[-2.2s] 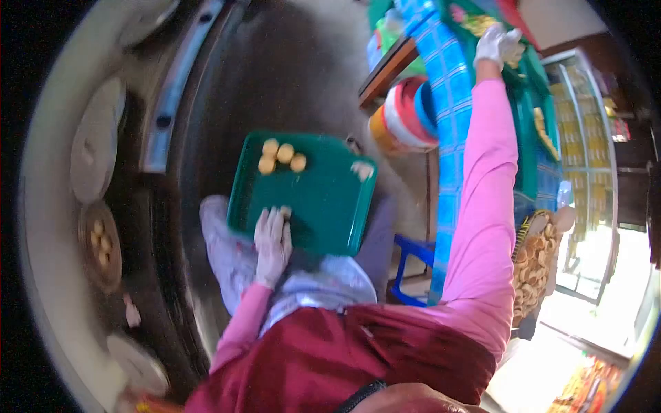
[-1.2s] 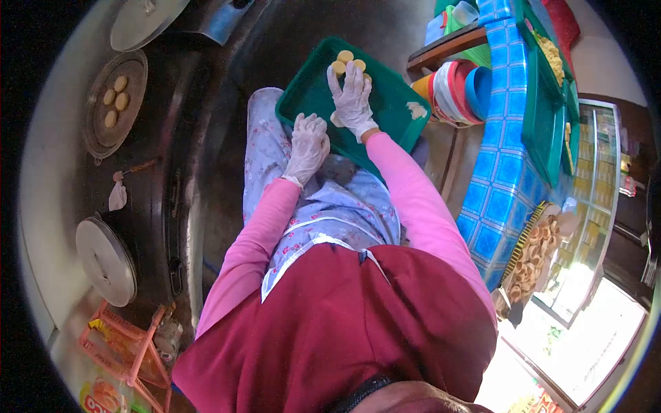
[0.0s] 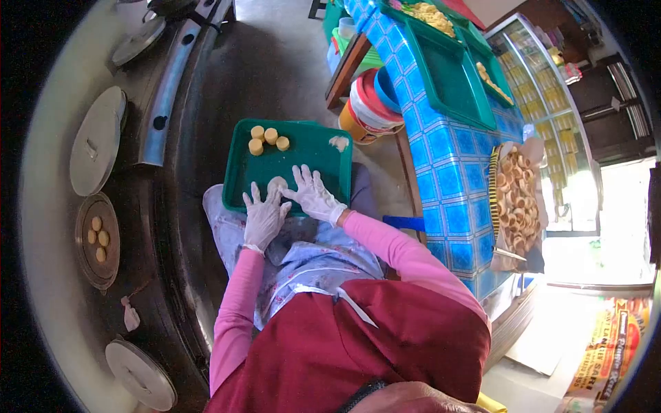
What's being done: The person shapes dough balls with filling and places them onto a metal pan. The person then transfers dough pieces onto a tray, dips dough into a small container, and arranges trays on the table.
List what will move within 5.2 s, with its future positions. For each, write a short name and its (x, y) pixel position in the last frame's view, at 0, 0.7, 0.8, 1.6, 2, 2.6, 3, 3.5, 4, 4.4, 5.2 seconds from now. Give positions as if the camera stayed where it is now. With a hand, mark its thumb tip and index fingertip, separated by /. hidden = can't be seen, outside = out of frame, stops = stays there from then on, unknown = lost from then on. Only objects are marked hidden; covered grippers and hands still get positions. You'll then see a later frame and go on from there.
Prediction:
yellow filling disc: (283, 141) (283, 141) (283, 141) (283, 141) (283, 141) (280, 142) (286, 142) (277, 184) (276, 185) (275, 186) (282, 180)
left hand: (289, 205)/(278, 187) (279, 201)/(273, 185) (264, 197)/(261, 187) (283, 196)/(268, 178) (264, 199)/(261, 195) (270, 185)/(267, 189) (271, 184)/(270, 183) (266, 185)/(259, 180) (272, 178)/(273, 178) (267, 183)/(269, 187) (277, 175)/(280, 173)
right hand: (299, 195)/(284, 183) (293, 184)/(279, 175) (299, 181)/(280, 166) (296, 186)/(273, 173) (303, 169)/(293, 159) (279, 145)/(280, 121) (282, 146)/(287, 119) (281, 187)/(270, 167) (271, 188)/(272, 185) (275, 184)/(275, 182) (292, 175)/(290, 175)

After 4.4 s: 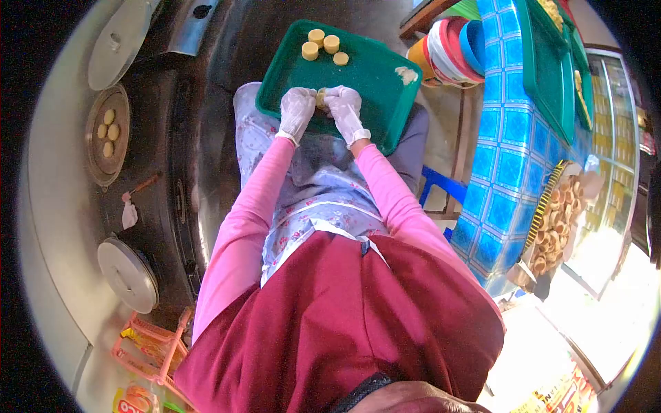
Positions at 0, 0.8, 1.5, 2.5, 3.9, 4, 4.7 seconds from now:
white dough wrapper: (321, 100) (330, 95) (344, 103) (340, 116) (342, 114) (343, 113) (342, 107)
yellow filling disc: (321, 98) (331, 95) (345, 103) hidden hidden hidden hidden
left hand: (313, 93)/(313, 97) (327, 88)/(330, 87) (342, 97)/(347, 93) (343, 102)/(347, 100) (340, 99)/(346, 97) (341, 99)/(347, 97) (343, 96)/(352, 90)
right hand: (322, 96)/(322, 95) (345, 92)/(342, 92) (357, 101)/(350, 93) (352, 108)/(349, 102) (349, 115)/(349, 98) (351, 115)/(350, 99) (369, 107)/(350, 95)

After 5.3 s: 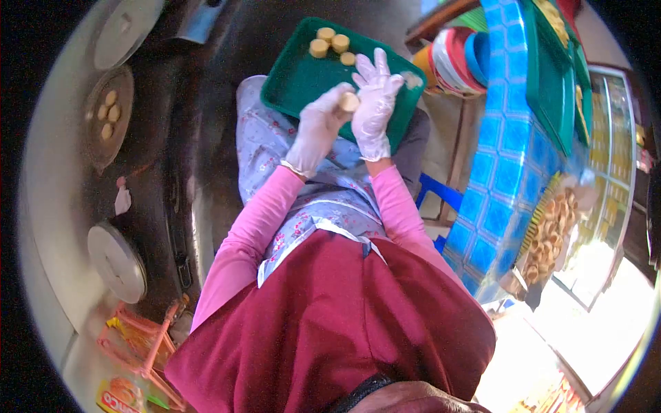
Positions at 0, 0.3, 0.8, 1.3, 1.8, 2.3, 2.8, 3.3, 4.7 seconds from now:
white dough wrapper: (349, 102) (224, 98) (93, 131) (101, 128) (101, 121) (100, 113) stops
yellow filling disc: (348, 59) (348, 59) (348, 59) (348, 59) (348, 59) (348, 59) (348, 58) (353, 54) (341, 41)
left hand: (337, 96)/(348, 90) (320, 112)/(328, 110) (88, 132)/(88, 130) (92, 127)/(89, 129) (93, 105)/(88, 98) (287, 102)/(287, 83) (303, 78)/(294, 55) (287, 79)/(284, 70) (255, 70)/(264, 65)
right hand: (405, 80)/(379, 53) (322, 83)/(303, 61) (372, 79)/(338, 69) (365, 77)/(337, 74) (328, 82)/(332, 75) (355, 97)/(357, 100) (346, 64)/(358, 54) (349, 57)/(357, 48) (334, 48)/(346, 19)

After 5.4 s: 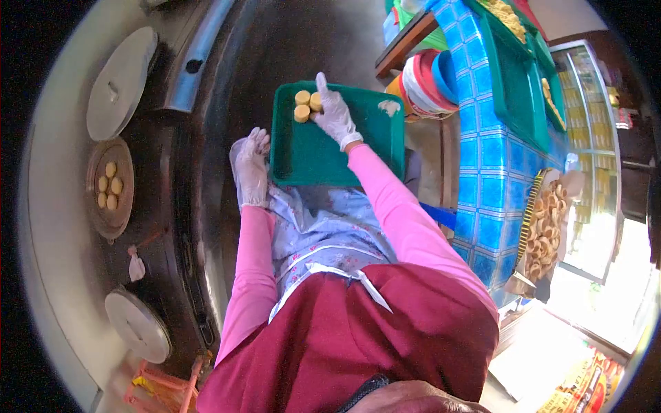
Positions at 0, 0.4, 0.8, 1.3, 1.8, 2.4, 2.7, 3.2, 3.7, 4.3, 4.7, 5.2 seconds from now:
yellow filling disc: (316, 99) (322, 101) (431, 31) (506, 35) hidden hidden hidden hidden hidden hidden hidden hidden
stack of yellow filling discs: (316, 102) (322, 104) (427, 37) (504, 37) (497, 27) stops
stack of yellow filling discs: (302, 114) (302, 114) (302, 114) (302, 114) (302, 114) (300, 112) (308, 115) (452, 59) (502, 47) stops
right hand: (316, 110)/(322, 74) (321, 113)/(326, 80) (409, 43)/(426, 16) (496, 33)/(508, 29) (513, 24)/(517, 31) (290, 120)/(316, 81) (303, 120)/(320, 83) (436, 62)/(456, 26) (495, 43)/(504, 39) (504, 43)/(514, 44) (311, 88)/(320, 61) (297, 103)/(297, 81)

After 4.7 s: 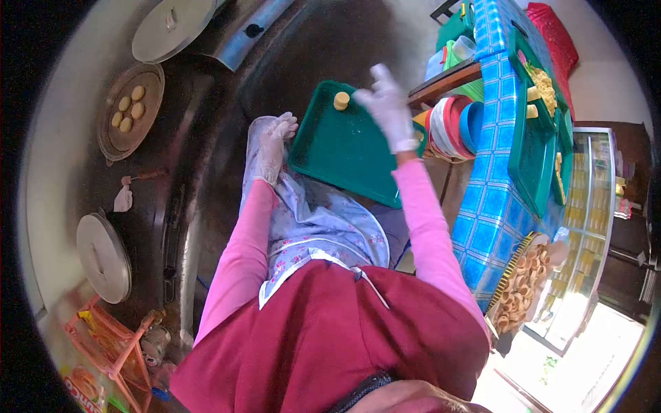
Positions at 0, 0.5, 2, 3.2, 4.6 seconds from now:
stack of yellow filling discs: (533, 94) (533, 94) (533, 94) (533, 94) (576, 182)
stack of yellow filling discs: (341, 100) hidden (574, 173) hidden hidden
left hand: (286, 122)/(290, 114) (285, 119)/(289, 113) (274, 121)/(276, 115) (286, 118)/(284, 115) (303, 116)/(300, 114)
right hand: (358, 93)/(375, 72) (336, 102)/(344, 82) (568, 169)/(575, 170) (562, 137)/(569, 123) (571, 178)/(575, 175)

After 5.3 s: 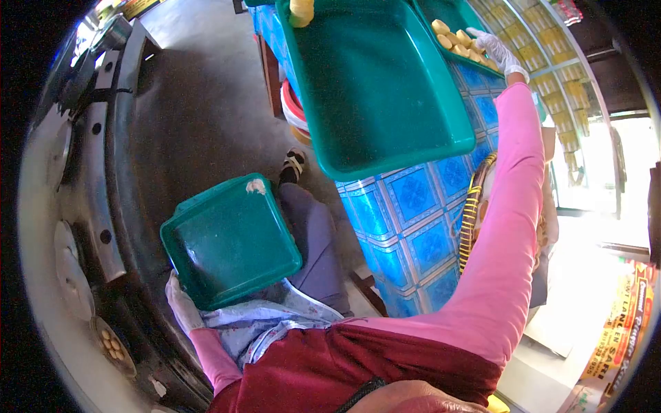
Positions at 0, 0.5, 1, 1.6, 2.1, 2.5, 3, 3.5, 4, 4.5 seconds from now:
stack of yellow filling discs: (302, 11) (306, 8) (315, 3) (309, 5) (421, 0) (508, 44) (481, 47) hidden hidden hidden
left hand: (172, 280)/(176, 270) (172, 280)/(176, 270) (167, 284)/(169, 274) (166, 280)/(173, 272) (169, 279)/(173, 271) (174, 275)/(178, 267) (174, 272)/(182, 269) (178, 269)/(183, 272) (190, 289)/(190, 275) (190, 299)/(185, 279)
right hand: (477, 40)/(468, 30) (306, 28)/outside (297, 11)/outside (285, 27)/outside (409, 14)/outside (491, 44)/(501, 35) (484, 50)/(477, 41) (498, 41)/(497, 34) (342, 14)/(340, 19) (206, 273)/(192, 267)

